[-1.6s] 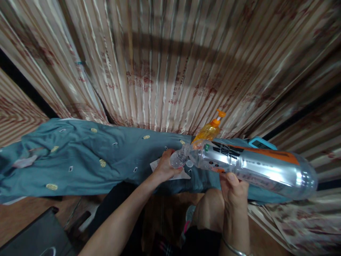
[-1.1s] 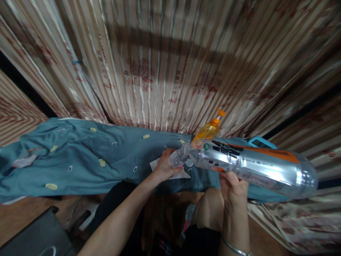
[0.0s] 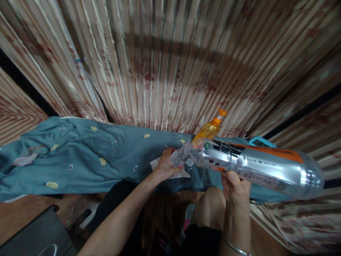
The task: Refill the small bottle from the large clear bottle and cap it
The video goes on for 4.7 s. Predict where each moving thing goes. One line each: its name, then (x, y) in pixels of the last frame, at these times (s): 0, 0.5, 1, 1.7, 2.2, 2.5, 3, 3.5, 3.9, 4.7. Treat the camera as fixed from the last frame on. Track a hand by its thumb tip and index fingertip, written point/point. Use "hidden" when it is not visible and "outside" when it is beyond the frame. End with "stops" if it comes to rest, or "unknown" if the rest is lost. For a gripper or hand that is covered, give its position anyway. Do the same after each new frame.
large clear bottle with silver and orange label: (256, 166) (255, 167) (256, 166) (255, 166) (250, 164) (249, 163) (251, 164) (253, 163) (252, 161) (250, 154)
right hand: (225, 170)/(232, 157) (225, 169)/(232, 156) (225, 170)/(231, 158) (224, 170)/(232, 157) (223, 169)/(227, 157) (223, 169)/(223, 160) (224, 169)/(226, 158) (226, 169)/(232, 155) (227, 167)/(230, 155) (228, 163)/(228, 150)

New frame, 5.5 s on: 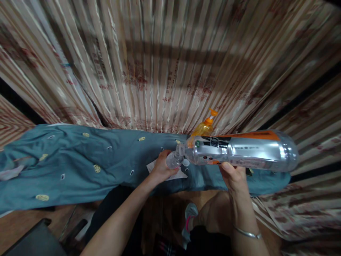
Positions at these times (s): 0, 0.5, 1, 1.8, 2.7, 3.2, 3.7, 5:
right hand: (221, 162)/(220, 154) (220, 163)/(220, 155) (219, 164)/(221, 153) (220, 163)/(230, 146) (222, 162)/(230, 144) (221, 161)/(228, 145) (221, 160)/(226, 146) (221, 160)/(222, 149)

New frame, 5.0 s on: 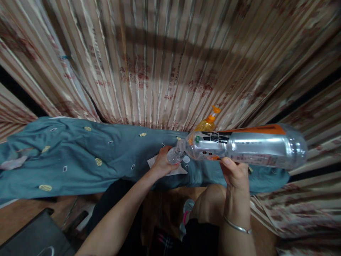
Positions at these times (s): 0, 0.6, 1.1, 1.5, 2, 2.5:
large clear bottle with silver and orange label: (245, 146) (246, 145) (245, 144) (245, 142) (243, 140) (241, 138)
right hand: (222, 157)/(223, 146) (221, 156)/(223, 145) (220, 156)/(223, 146) (220, 156)/(223, 144) (220, 154)/(223, 140) (219, 152)/(223, 138)

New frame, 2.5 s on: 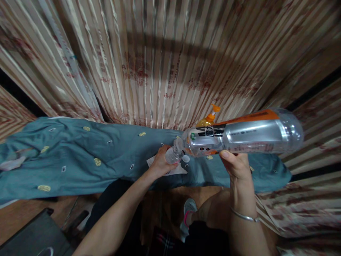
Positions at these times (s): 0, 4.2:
large clear bottle with silver and orange label: (241, 136) (250, 135)

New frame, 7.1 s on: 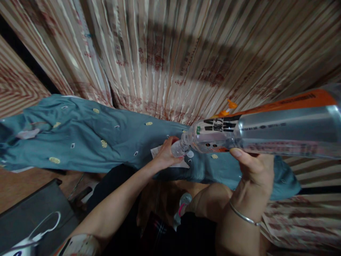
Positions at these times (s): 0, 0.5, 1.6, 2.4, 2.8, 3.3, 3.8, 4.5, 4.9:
large clear bottle with silver and orange label: (267, 129) (267, 131) (220, 138) (167, 193) (132, 177) (138, 123) stops
black bottle cap: hidden hidden (188, 146) (188, 146) (188, 146) (188, 146) (188, 146) (187, 146) (192, 135)
left hand: (182, 158)/(179, 141) (182, 158)/(178, 142) (180, 158)/(175, 137) (150, 217)/(152, 173) (140, 188)/(127, 160) (144, 133)/(133, 116) unknown
right hand: (227, 149)/(238, 134) (228, 149)/(237, 135) (236, 142)/(223, 139) (177, 197)/(155, 189) (151, 168)/(129, 172) (162, 193)/(146, 198) (192, 183)/(185, 178) (184, 148)/(186, 140) (189, 139)/(189, 135)

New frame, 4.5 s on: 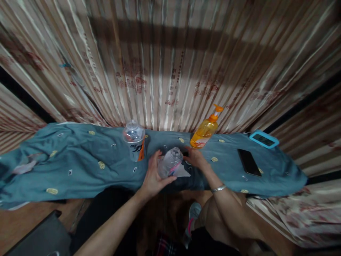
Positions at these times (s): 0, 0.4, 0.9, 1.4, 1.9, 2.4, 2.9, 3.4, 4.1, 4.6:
small clear bottle with pink label: (170, 162) (171, 159) (172, 159) (172, 160) (172, 159) (172, 160) (172, 159) (171, 160) (171, 159) (166, 156)
black bottle cap: (185, 154) (188, 143) (177, 146) (175, 148) (174, 149) (174, 150) (174, 149) (174, 150) (172, 150) (168, 145)
left hand: (174, 176)/(160, 151) (174, 170)/(168, 154) (174, 169)/(170, 157) (174, 170)/(170, 158) (174, 170)/(170, 158) (174, 170)/(171, 159) (174, 170)/(170, 158) (174, 170)/(170, 157) (174, 170)/(170, 157) (167, 166)/(163, 154)
right hand: (183, 157)/(183, 148) (186, 147)/(185, 143) (180, 152)/(172, 145) (173, 153)/(177, 151) (173, 154)/(175, 148) (173, 153)/(176, 151) (172, 155)/(175, 149) (173, 153)/(177, 149) (175, 147)/(177, 145) (179, 174)/(178, 168)

